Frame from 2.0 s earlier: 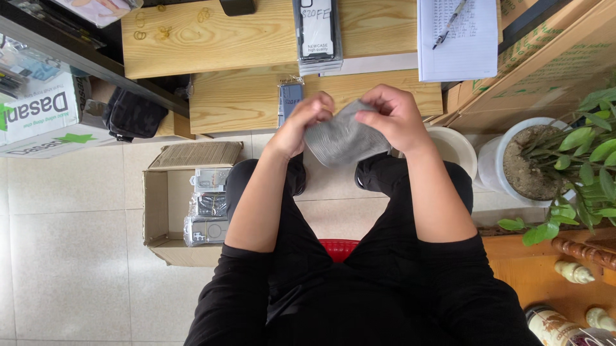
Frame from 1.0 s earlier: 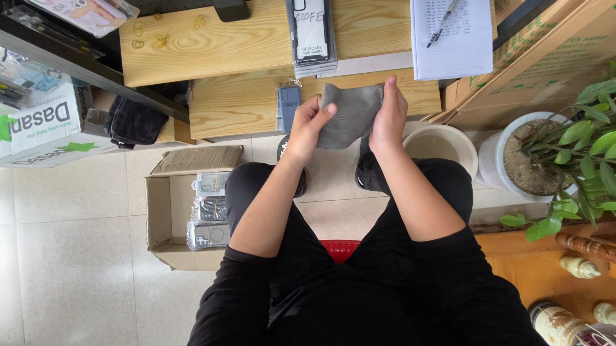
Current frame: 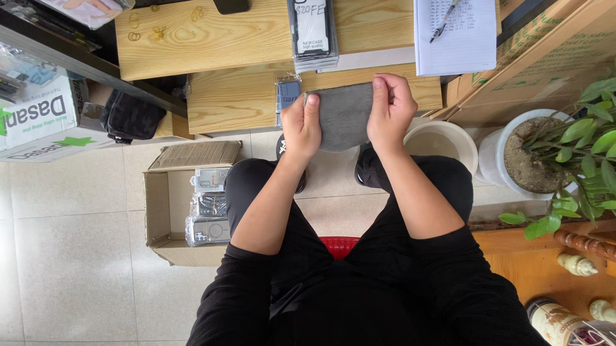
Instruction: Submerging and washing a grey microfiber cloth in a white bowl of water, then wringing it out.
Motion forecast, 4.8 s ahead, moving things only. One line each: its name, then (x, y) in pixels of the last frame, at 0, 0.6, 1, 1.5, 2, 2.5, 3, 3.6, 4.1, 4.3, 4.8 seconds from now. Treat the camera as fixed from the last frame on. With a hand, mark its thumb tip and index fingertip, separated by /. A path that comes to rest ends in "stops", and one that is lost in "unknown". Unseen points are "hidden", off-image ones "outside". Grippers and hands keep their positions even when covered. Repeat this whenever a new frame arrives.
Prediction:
grey microfiber cloth: (344, 116) (327, 119) (338, 120) (339, 113) (334, 113) (353, 98) (341, 96) (340, 97) (318, 91) (332, 99) (343, 107)
left hand: (310, 100)/(317, 121) (308, 94)/(318, 114) (317, 100)/(323, 119) (322, 102)/(333, 125) (326, 102)/(327, 126) (373, 141)/(379, 124) (320, 97)/(329, 115) (311, 95)/(333, 90) (288, 93)/(323, 79) (314, 95)/(315, 79) (324, 102)/(318, 104)
right hand: (380, 82)/(376, 79) (358, 94)/(325, 108) (366, 85)/(352, 99) (364, 112)/(353, 72) (329, 121)/(335, 82) (328, 132)/(330, 118) (358, 93)/(364, 81) (364, 96)/(370, 64) (323, 122)/(319, 104) (348, 111)/(338, 107) (373, 84)/(358, 91)

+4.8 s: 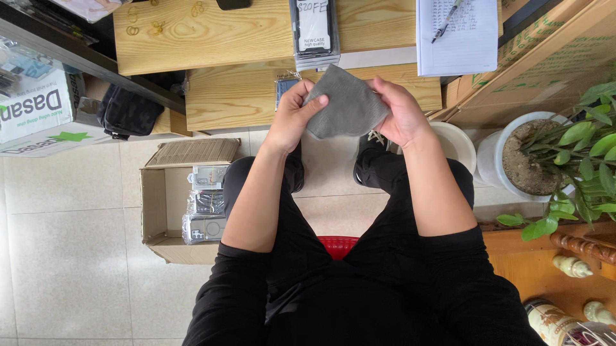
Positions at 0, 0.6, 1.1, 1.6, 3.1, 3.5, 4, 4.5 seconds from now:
grey microfiber cloth: (345, 106) (337, 101) (346, 102) (349, 100) outside (314, 46) (371, 81) (387, 70)
left hand: (326, 100)/(320, 103) (319, 93)/(332, 95) (359, 125)/(352, 81) (333, 104)/(333, 103) (298, 49)/(294, 61) (296, 57)/(296, 61) (270, 75)/(273, 81) (305, 119)/(281, 106)
right hand: (376, 83)/(361, 90) (325, 129)/(332, 94) (356, 100)/(338, 89) (376, 88)/(358, 84) (306, 7)/outside (309, 67)/(307, 55) (383, 47)/(390, 64) (411, 40)/(411, 55)

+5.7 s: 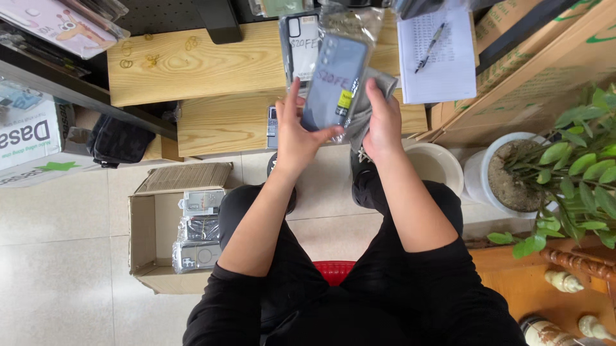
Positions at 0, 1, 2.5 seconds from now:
grey microfiber cloth: (373, 101) (326, 88) (337, 94)
blue phone case in clear plastic bag: (336, 83) (328, 133) (337, 138)
left hand: (343, 133)/(296, 83) (326, 155)/(336, 104) (345, 151)/(338, 112)
right hand: (360, 83)/(357, 83) (324, 129)/(317, 89) (333, 120)/(331, 85)

